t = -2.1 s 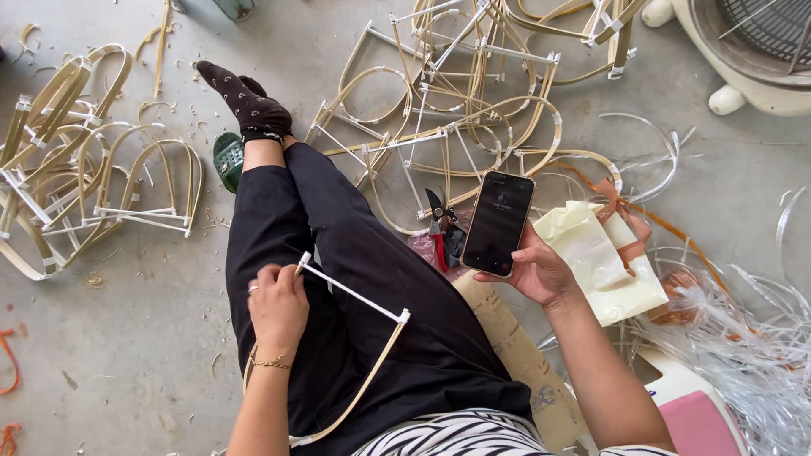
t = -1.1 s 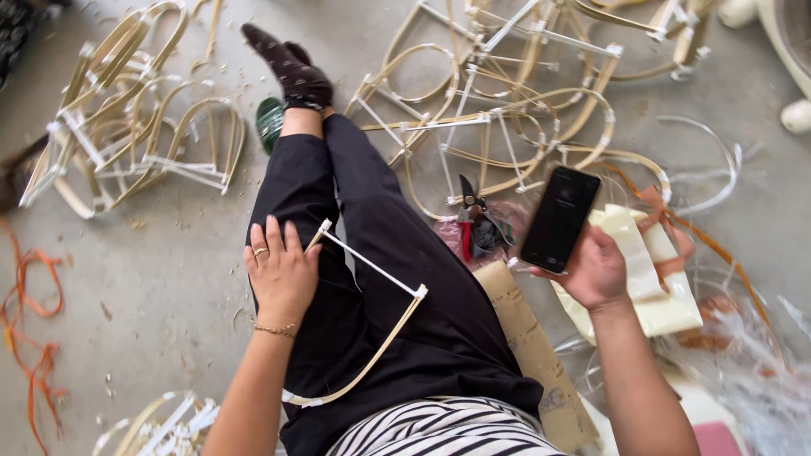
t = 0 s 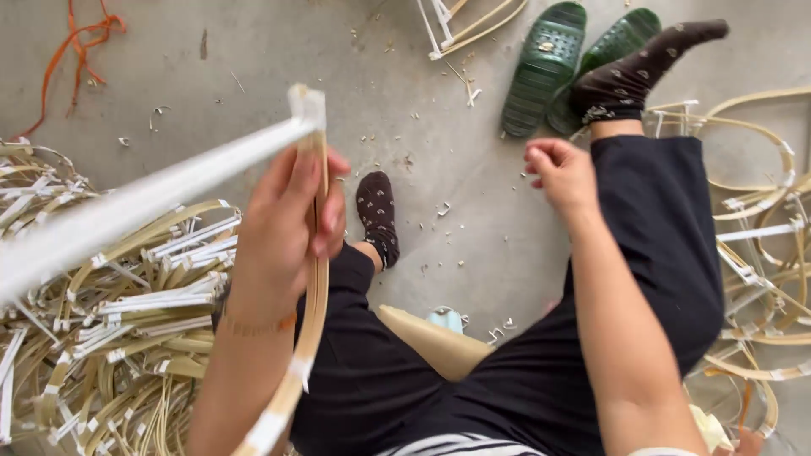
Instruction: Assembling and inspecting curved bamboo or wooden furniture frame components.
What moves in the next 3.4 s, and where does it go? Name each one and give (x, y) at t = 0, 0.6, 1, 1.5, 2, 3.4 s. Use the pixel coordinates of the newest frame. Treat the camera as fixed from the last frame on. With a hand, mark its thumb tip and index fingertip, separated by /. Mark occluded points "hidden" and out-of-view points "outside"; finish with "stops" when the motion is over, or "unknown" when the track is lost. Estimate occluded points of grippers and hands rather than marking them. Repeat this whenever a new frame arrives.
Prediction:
U-shaped bamboo frame with white crossbar: (253, 253) (204, 264) (194, 279) (178, 313) (241, 214) (488, 310)
left hand: (304, 156)/(337, 169) (222, 215)/(273, 217) (229, 212)/(281, 218) (251, 234)/(289, 232) (299, 150)/(340, 155) (441, 200)/(445, 184)
right hand: (533, 156)/(528, 153) (496, 204)/(499, 200) (458, 229)/(456, 222) (463, 215)/(466, 209) (465, 203)/(471, 202) (658, 278)/(678, 270)

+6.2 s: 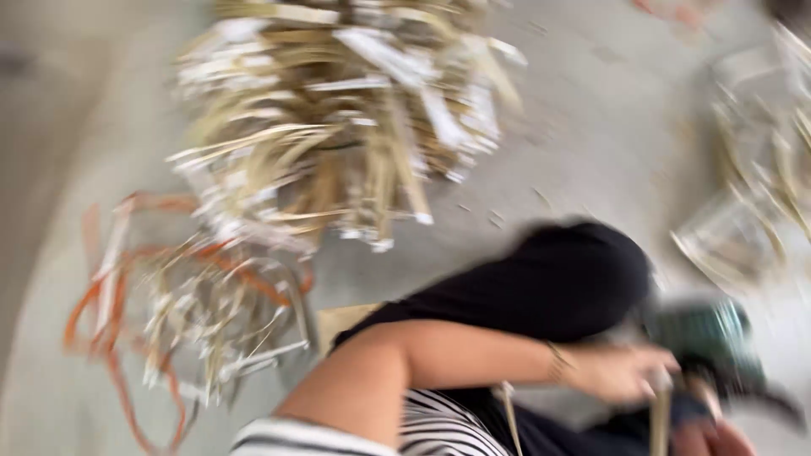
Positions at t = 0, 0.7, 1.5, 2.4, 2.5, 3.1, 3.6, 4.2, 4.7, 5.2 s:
U-shaped bamboo frame with white crossbar: (596, 412) (599, 426) (599, 422) (607, 424) stops
left hand: (653, 382)/(672, 369) (630, 390)/(665, 365) (637, 383)/(658, 370) (645, 387)/(648, 381) (643, 387)/(647, 381) (644, 387)/(647, 384) (645, 389)/(650, 386) (643, 387)/(649, 381) stops
right hand: (697, 432)/(717, 433) (660, 394)/(696, 397) (651, 391)/(688, 381) (649, 392)/(687, 386) (650, 393)/(687, 386) (654, 396)/(689, 385) (656, 397)/(692, 386) (656, 396)/(695, 386) (658, 393)/(702, 387) (653, 391)/(694, 389)

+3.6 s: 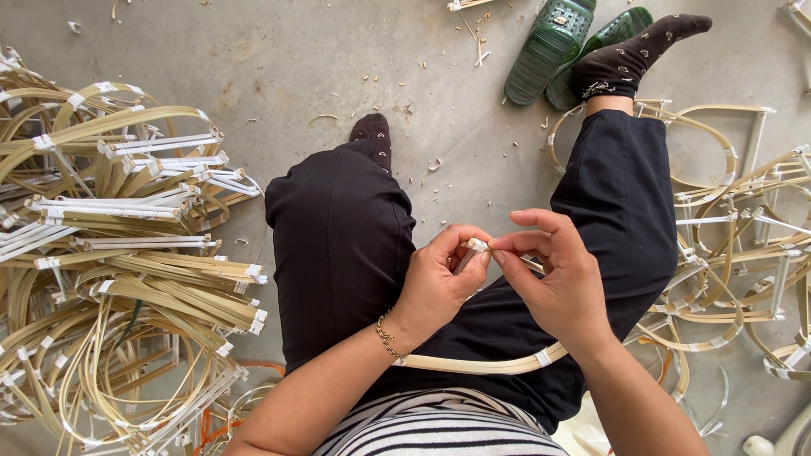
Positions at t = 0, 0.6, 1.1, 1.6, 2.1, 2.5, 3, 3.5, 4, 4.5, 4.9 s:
left hand: (487, 258)/(491, 248) (484, 257)/(488, 245) (484, 257)/(489, 244) (482, 256)/(487, 241) (485, 250)/(490, 238) (487, 253)/(491, 242) (483, 250)/(487, 237) (480, 242)/(486, 231) stops
right hand: (501, 255)/(519, 219) (499, 256)/(516, 221) (497, 254)/(515, 223) (497, 251)/(516, 225) (496, 245)/(523, 232) (500, 247)/(525, 216) (497, 247)/(523, 216) (494, 240)/(517, 200) (494, 238)/(513, 192) (495, 241)/(508, 189) (492, 242)/(504, 194)

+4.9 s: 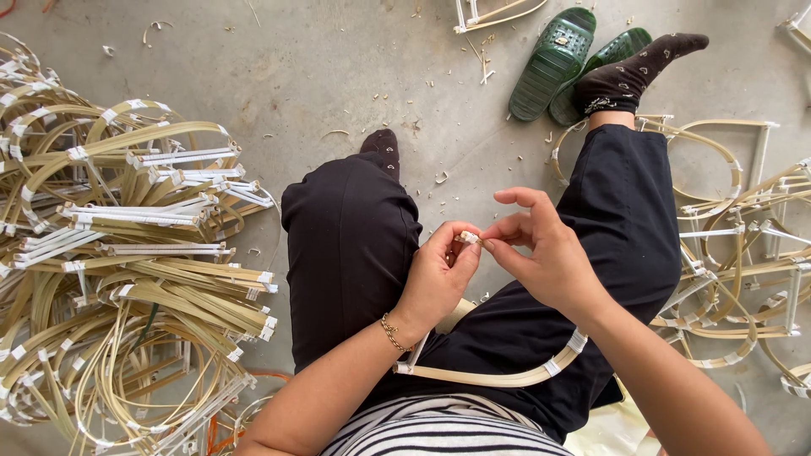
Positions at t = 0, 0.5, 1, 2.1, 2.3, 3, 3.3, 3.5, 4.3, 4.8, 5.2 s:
left hand: (477, 247)/(482, 239) (478, 248)/(482, 241) (479, 251)/(482, 243) (480, 249)/(483, 240) (479, 249)/(483, 240) (475, 246)/(479, 236) (477, 247)/(481, 237) (477, 248)/(482, 238) (460, 235)/(478, 237) stops

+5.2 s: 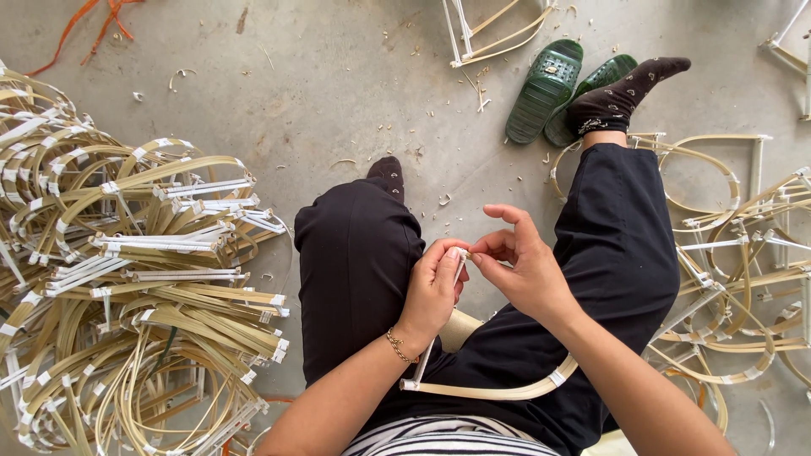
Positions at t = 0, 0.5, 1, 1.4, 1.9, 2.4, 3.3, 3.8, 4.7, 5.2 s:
U-shaped bamboo frame with white crossbar: (489, 332) (493, 336) (507, 340) (518, 346) (516, 345) (523, 294) (575, 295) (551, 246) (545, 220) (541, 225)
red-handled pruning shears: hidden hidden hidden hidden hidden (686, 340) (585, 310) (664, 335) (684, 363) (659, 344)
left hand: (456, 251)/(472, 254) (447, 248)/(463, 250) (466, 271)/(473, 264) (467, 279)/(473, 275) (464, 279)/(472, 268) (533, 237)/(554, 212) (592, 298)/(608, 302) (586, 307)/(578, 304) (579, 290)/(578, 286) (571, 289)/(564, 290)
right hand: (476, 257)/(488, 211) (493, 256)/(493, 222) (565, 303)/(553, 284) (578, 307)/(567, 288) (576, 306)/(565, 288) (573, 328)/(568, 300) (567, 315)/(578, 317) (629, 344)/(636, 336) (611, 397)/(646, 373) (601, 378)/(593, 352)

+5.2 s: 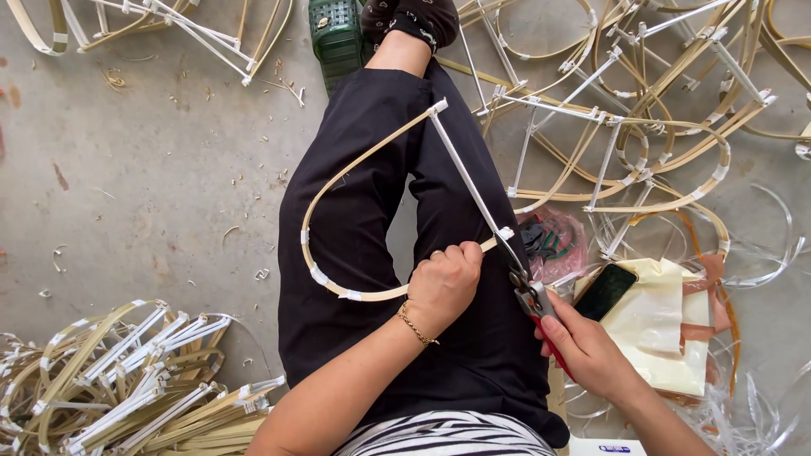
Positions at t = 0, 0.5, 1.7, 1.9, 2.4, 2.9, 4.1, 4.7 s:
black smartphone: (604, 291) (604, 291) (604, 291) (604, 291) (604, 291) (608, 292) (622, 292) (655, 437)
U-shaped bamboo frame with white crossbar: (398, 212) (396, 210) (394, 205) (392, 209) (391, 208) (418, 211) (400, 317) (406, 304)
red-handled pruning shears: (533, 300) (534, 298) (552, 281) (531, 278) (546, 226) (548, 231) (548, 231) hidden
left hand: (467, 252)/(459, 258) (469, 250)/(459, 257) (465, 251)/(458, 256) (464, 250)/(458, 256) (470, 249)/(453, 257) (486, 251)/(469, 260) (404, 281)/(415, 303) (369, 380)/(288, 347)
right hand: (545, 319)/(536, 286) (548, 321)/(541, 288) (557, 315)/(552, 274) (547, 300)/(544, 263) (545, 249)/(575, 229) (603, 320)/(609, 317) (637, 277)/(641, 281) (517, 312)/(485, 272)

